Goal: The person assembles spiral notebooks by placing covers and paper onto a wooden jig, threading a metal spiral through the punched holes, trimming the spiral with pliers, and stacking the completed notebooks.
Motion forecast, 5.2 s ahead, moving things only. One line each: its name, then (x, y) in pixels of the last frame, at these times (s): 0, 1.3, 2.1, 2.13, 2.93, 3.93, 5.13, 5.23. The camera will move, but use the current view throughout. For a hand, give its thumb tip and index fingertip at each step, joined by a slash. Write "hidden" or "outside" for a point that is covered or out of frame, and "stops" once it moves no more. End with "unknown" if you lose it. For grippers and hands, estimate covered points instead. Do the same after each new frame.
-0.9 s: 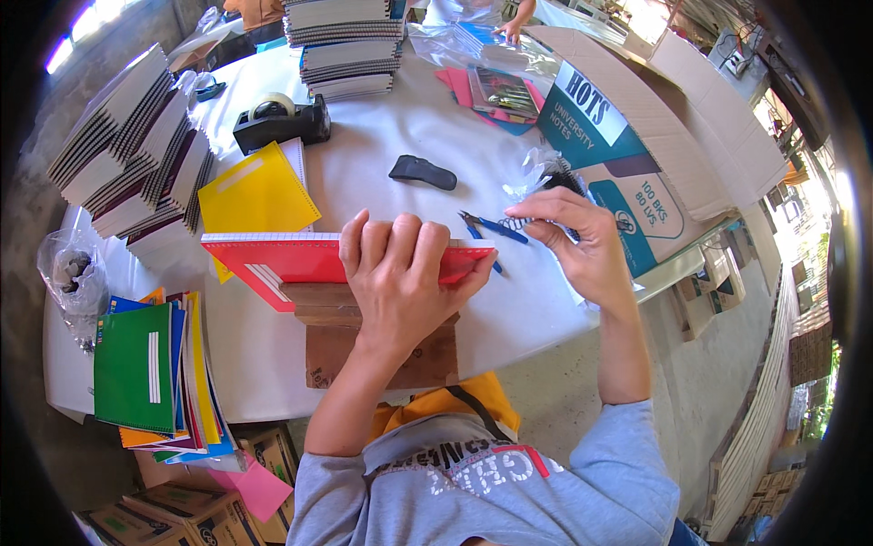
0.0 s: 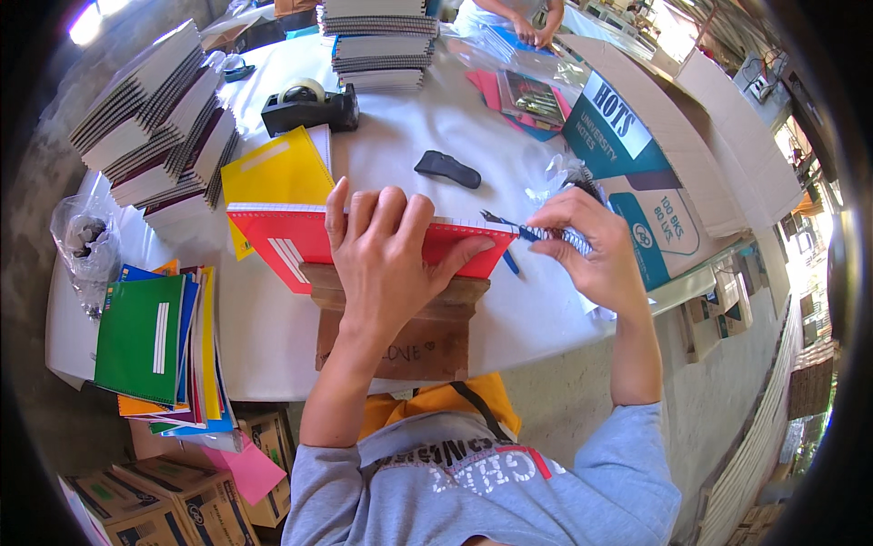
red notebook: (348, 246) (349, 252) (380, 244) (382, 244) (385, 241) (380, 244) (349, 260) (353, 253)
metal spiral coil: (566, 239) (554, 280) (505, 238) (514, 230) (463, 233) (419, 213) (438, 254) (441, 247)
flat black rubber tool: (447, 169) (592, 236) (448, 178) (460, 153) (392, 180) (341, 173) (479, 157) (479, 157)
blue-handled pliers: (509, 235) (509, 235) hidden hidden hidden hidden (488, 357) (477, 357)
left hand: (472, 241)/(422, 219) (490, 270)/(436, 206) (409, 238)/(339, 201) (410, 238)/(340, 202) (378, 226)/(304, 204) (315, 218)/(254, 201) (395, 335)/(421, 305) (395, 336)/(423, 304)
right hand: (537, 238)/(538, 216) (530, 237)/(520, 230) (474, 178)/(457, 158) (469, 165)/(453, 140) (399, 190)/(389, 179) (374, 155)/(350, 158) (462, 380)/(469, 334) (453, 381)/(463, 336)

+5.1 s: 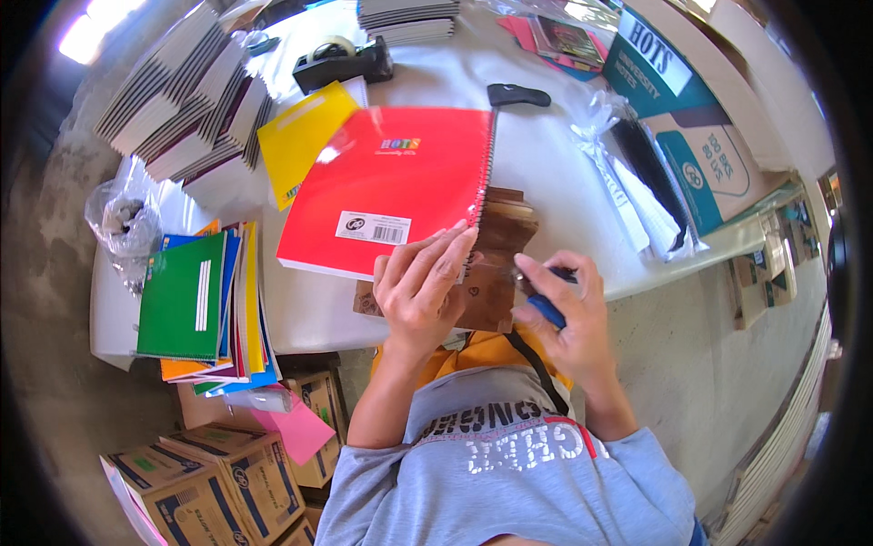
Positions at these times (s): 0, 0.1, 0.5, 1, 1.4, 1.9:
red notebook: (393, 191) (396, 183) (401, 181) (238, 159) (179, 293) (187, 295)
metal spiral coil: (486, 177) (488, 171) (488, 180) (156, 207) (162, 347) (181, 352)
blue-handled pliers: (542, 293) (532, 292) (511, 310) (604, 223) (538, 132) hidden
left hand: (444, 266)/(470, 230) (444, 268)/(472, 229) (449, 269)/(472, 231) (176, 282)/(166, 280) (218, 326)/(194, 332) (300, 170)/(261, 172)
right hand: (516, 313)/(522, 261) (506, 315)/(515, 262) (493, 329)/(493, 287) (604, 231)/(592, 195) (535, 142)/(540, 118) (388, 101)/(407, 114)

